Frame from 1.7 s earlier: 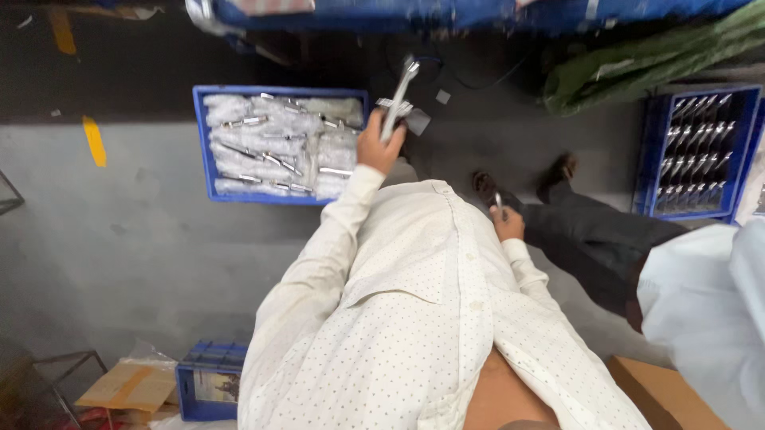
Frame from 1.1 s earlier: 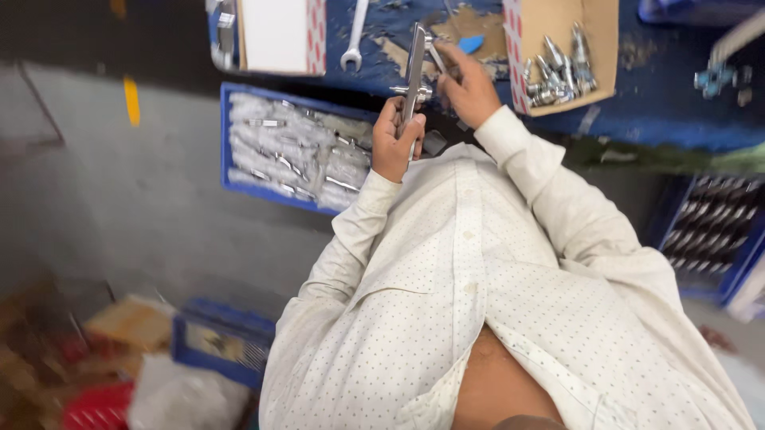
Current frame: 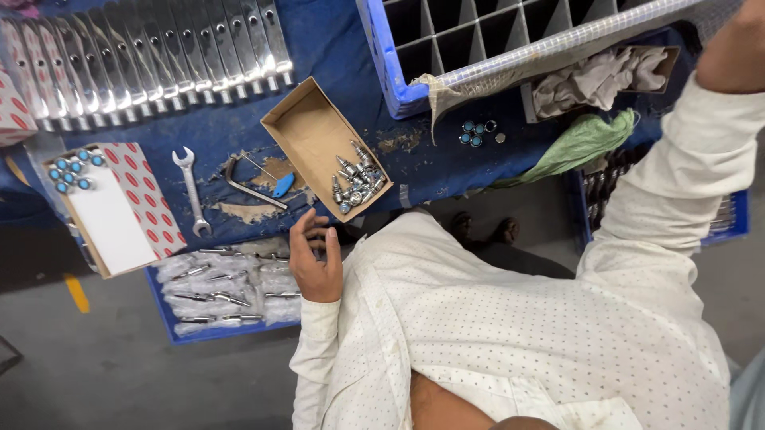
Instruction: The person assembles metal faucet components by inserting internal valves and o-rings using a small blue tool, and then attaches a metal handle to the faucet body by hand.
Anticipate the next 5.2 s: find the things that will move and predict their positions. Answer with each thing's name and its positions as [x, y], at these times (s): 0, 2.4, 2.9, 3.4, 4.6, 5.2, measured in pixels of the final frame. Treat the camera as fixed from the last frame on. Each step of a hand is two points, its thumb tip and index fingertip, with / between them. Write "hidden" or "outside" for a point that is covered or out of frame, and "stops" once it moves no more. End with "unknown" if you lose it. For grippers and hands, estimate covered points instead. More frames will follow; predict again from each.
chrome faucet body: hidden hidden hidden [234, 295] [212, 376] [253, 324]
small blue-handled tool: [281, 184] [281, 184] [281, 184] [281, 184] [277, 333] [259, 316]
left hand: [331, 230]/[312, 210] [215, 161]/[207, 155] [260, 256]/[248, 240] [271, 316]/[247, 290] [211, 383]/[215, 359] [263, 354]/[278, 322]

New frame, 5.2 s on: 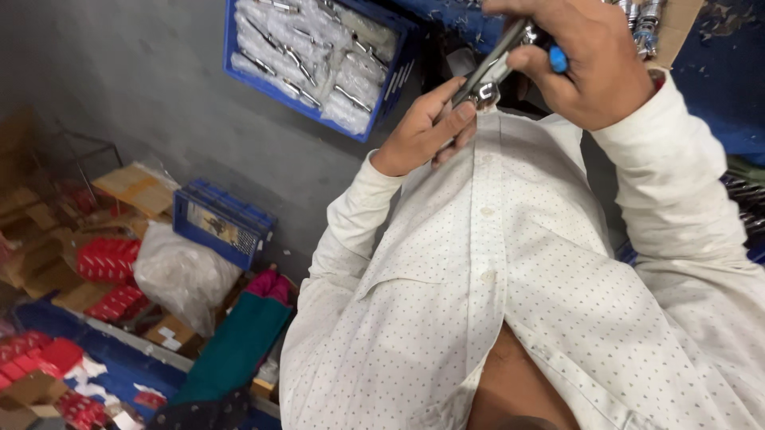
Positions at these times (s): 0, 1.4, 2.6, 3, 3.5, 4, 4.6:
chrome faucet body: [493, 72] [435, 81] [435, 78] [432, 80] [431, 79] [427, 84] [436, 82]
small blue-handled tool: [556, 57] [459, 157] [469, 169] [494, 152] [493, 153] [510, 140] [472, 168]
left hand: [468, 119]/[486, 97] [459, 98]/[449, 95] [463, 101]/[455, 79] [460, 105]/[453, 85] [458, 104]/[447, 69] [461, 106]/[443, 71] [455, 104]/[444, 63]
right hand: [510, 59]/[514, 14] [479, 139]/[475, 105] [481, 137]/[476, 109] [482, 142]/[476, 116] [483, 140]/[477, 115] [488, 136]/[482, 119] [486, 149]/[479, 118]

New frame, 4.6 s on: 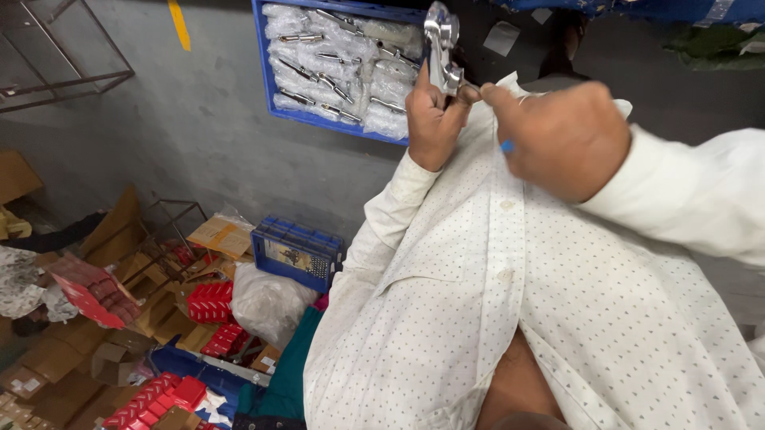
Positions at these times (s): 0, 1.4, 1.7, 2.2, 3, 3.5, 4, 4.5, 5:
chrome faucet body: [445, 69] [443, 73] [437, 67] [431, 61] [445, 62] [444, 64] [438, 61] [436, 23] [434, 17]
small blue-handled tool: [507, 145] [506, 119] [480, 139] [518, 85] [494, 103] [517, 116] [524, 105] [653, 53] [603, 68]
left hand: [470, 85]/[449, 49] [467, 88]/[459, 92] [461, 74]/[456, 87] [463, 75]/[450, 74] [468, 76]/[461, 87] [475, 88]/[460, 81] [473, 81]/[460, 80] [437, 57]/[414, 39] [426, 49]/[417, 28]
right hand: [505, 122]/[491, 92] [494, 107]/[485, 90] [493, 102]/[482, 70] [482, 89]/[481, 77] [492, 92]/[491, 77] [489, 104]/[484, 91] [493, 95]/[485, 82] [618, 30]/[613, 20] [575, 55]/[568, 49]

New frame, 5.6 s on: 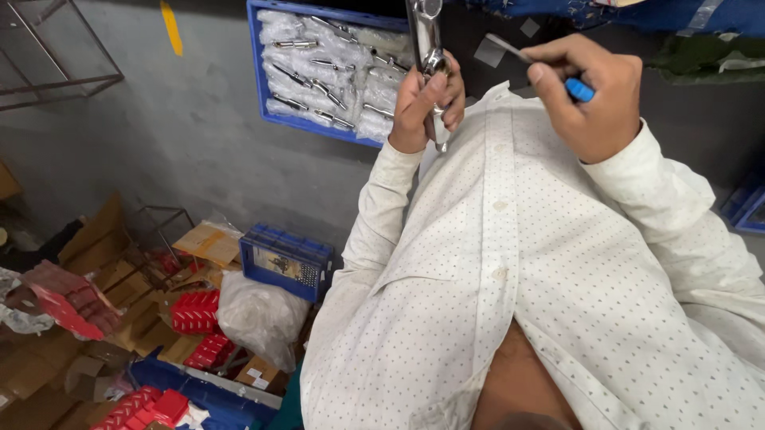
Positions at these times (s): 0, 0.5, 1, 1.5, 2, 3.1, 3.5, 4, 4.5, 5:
chrome faucet body: [430, 62] [450, 67] [453, 65] [450, 66] [446, 69] [437, 71] [435, 69] [431, 70] [434, 76] [440, 79]
small blue-handled tool: [573, 86] [522, 133] [524, 126] [536, 121] [544, 123] [539, 138] [533, 142] [509, 162] [507, 160] [512, 155]
left hand: [441, 78]/[455, 68] [474, 91]/[472, 68] [483, 83]/[473, 78] [481, 97]/[464, 78] [478, 99]/[467, 72] [472, 86]/[459, 65] [477, 85]/[469, 88] [472, 88]/[467, 87] [470, 90]/[462, 93] [477, 107]/[468, 96]
right hand: [538, 68]/[532, 58] [504, 101]/[500, 83] [506, 102]/[508, 84] [501, 106]/[501, 93] [505, 108]/[506, 93] [510, 129]/[506, 99] [502, 110]/[497, 86] [500, 126]/[492, 93] [505, 120]/[493, 90] [506, 121]/[490, 88]

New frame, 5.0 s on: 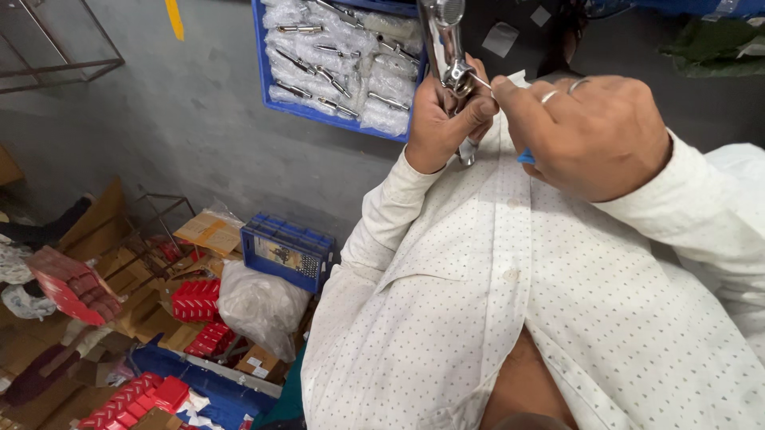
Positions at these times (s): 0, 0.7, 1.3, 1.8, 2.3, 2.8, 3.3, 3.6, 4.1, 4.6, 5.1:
small blue-handled tool: [526, 155] [541, 126] [581, 146] [510, 159] [493, 153] [499, 152] [489, 149] [505, 155] [509, 156] [504, 153] [491, 151]
left hand: [491, 104]/[481, 92] [502, 102]/[481, 80] [410, 111]/[472, 102] [408, 112]/[478, 101] [394, 95]/[464, 100] [393, 96]/[472, 102] [394, 99]/[473, 99] [390, 98]/[468, 103] [393, 100]/[478, 101] [397, 100]/[479, 103] [391, 89]/[467, 96]
right hand: [521, 120]/[506, 85] [511, 114]/[508, 94] [523, 118]/[533, 102] [508, 138]/[484, 93] [490, 136]/[477, 88] [494, 147]/[476, 85] [479, 137]/[480, 86] [501, 150]/[471, 82] [502, 150]/[476, 81] [499, 143]/[477, 79] [460, 138]/[478, 78]

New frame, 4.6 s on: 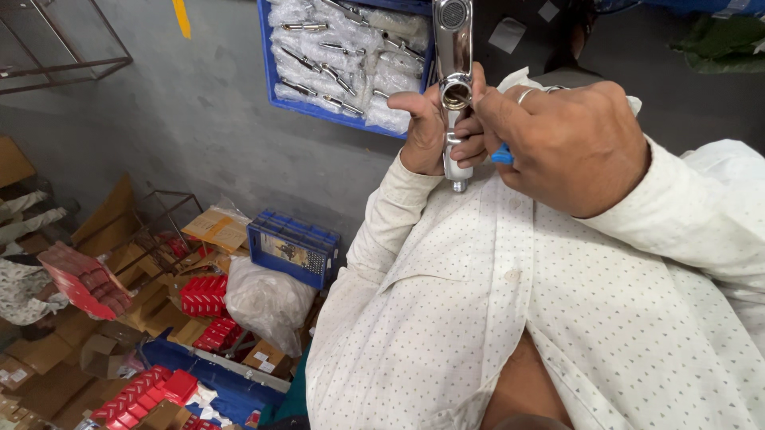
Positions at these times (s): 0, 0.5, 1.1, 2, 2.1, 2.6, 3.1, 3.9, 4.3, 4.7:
chrome faucet body: [454, 88] [447, 83] [446, 82] [441, 70] [444, 71] [451, 74] [435, 48] [413, 22] [441, 17] [436, 59]
small blue-handled tool: [502, 155] [488, 153] [500, 147] [599, 93] [559, 112] [549, 123] [688, 54] [659, 61] [632, 69] [618, 118]
left hand: [395, 103]/[477, 105] [388, 92]/[466, 97] [392, 100]/[467, 94] [405, 109]/[465, 79] [407, 110]/[467, 78] [422, 116]/[472, 72] [449, 49]/[446, 21] [434, 35]/[411, 24] [448, 42]/[443, 48] [465, 83]/[476, 78]
right hand: [498, 145]/[473, 81] [457, 141]/[473, 81] [494, 128]/[473, 80] [525, 90]/[524, 76] [511, 97]/[512, 81] [512, 101]/[508, 84] [609, 52]/[608, 43] [615, 34]/[613, 27] [594, 42]/[594, 38] [568, 81]/[567, 56]

